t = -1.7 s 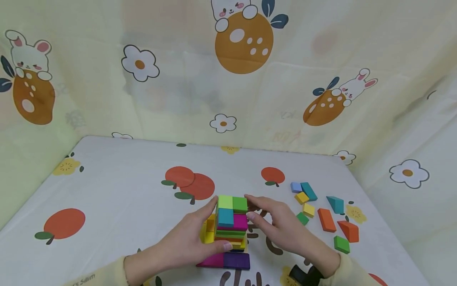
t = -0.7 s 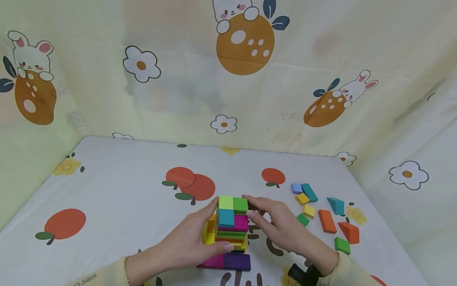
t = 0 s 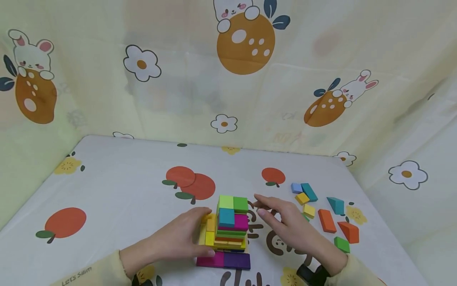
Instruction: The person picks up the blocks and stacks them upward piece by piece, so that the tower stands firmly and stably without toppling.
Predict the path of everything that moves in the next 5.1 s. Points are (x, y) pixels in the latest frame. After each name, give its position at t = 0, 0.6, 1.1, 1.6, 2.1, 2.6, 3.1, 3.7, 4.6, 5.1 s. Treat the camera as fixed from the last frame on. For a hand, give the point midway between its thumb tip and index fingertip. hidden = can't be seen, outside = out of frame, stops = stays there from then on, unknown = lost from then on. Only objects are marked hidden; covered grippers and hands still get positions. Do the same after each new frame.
dark green square block: (306, 218) hidden hidden (299, 219) (288, 229) (286, 228) (254, 219) (242, 219) stops
right hand: (261, 201) (273, 208) (270, 201) (304, 214) (293, 229) (294, 227) (266, 221) (254, 222) (253, 220) (297, 184)

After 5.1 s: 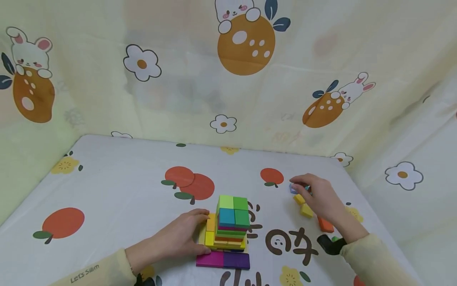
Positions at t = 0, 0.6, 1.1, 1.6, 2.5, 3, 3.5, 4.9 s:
golden yellow square block: (299, 199) (300, 198) (291, 201) (285, 205) (265, 188) (231, 195) (228, 198) (227, 199)
right hand: (296, 184) (306, 200) (297, 202) (292, 206) (275, 190) (243, 195) (239, 198) (301, 187)

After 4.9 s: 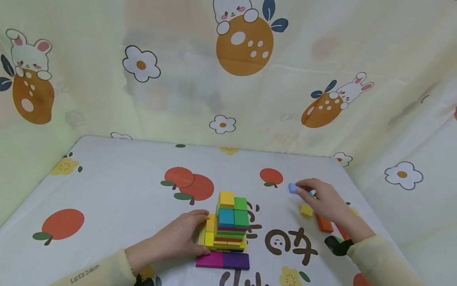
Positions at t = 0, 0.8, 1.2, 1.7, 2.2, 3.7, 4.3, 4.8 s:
pale yellow square block: (306, 211) (304, 213) (294, 221) (292, 217) (250, 199) (240, 199) stops
light blue square block: (293, 188) (293, 188) (293, 188) (293, 188) hidden hidden (292, 189) (275, 212)
right hand: (300, 187) (310, 213) (301, 221) (299, 216) (263, 200) (269, 178) (297, 188) (281, 211)

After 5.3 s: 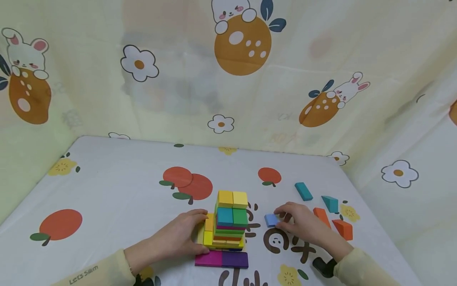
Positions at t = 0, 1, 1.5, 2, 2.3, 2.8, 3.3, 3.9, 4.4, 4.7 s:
light blue square block: (271, 220) (268, 198) (227, 214) stops
right hand: (280, 219) (278, 202) (240, 215) (240, 214) (239, 216) (236, 218) (239, 210) (255, 194) (258, 194) (288, 197)

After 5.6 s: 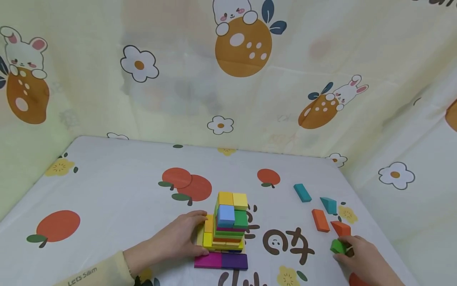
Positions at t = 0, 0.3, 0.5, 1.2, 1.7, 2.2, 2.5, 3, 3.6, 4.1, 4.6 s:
bright green square block: (337, 247) (325, 254) (326, 255) (310, 239) (253, 214) (244, 215) stops
right hand: (336, 249) (327, 253) (330, 254) (316, 239) (267, 216) (256, 216) (254, 216) (254, 214) (264, 197) (307, 186) (306, 198)

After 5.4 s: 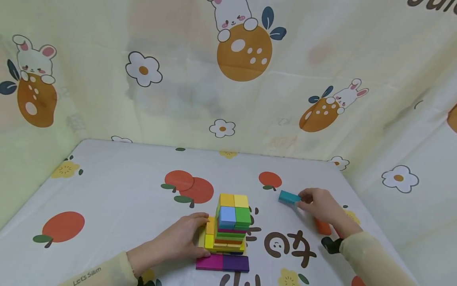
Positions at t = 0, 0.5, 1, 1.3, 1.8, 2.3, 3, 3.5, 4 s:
teal rectangular block: (290, 198) (250, 186) (236, 197) stops
orange rectangular block: (322, 227) (322, 227) (322, 227) (322, 227) (322, 227) (322, 227) (322, 227) (314, 221) (294, 232)
right hand: (301, 199) (266, 189) (253, 199) (253, 199) (252, 199) (253, 198) (304, 202) (320, 229) (305, 231)

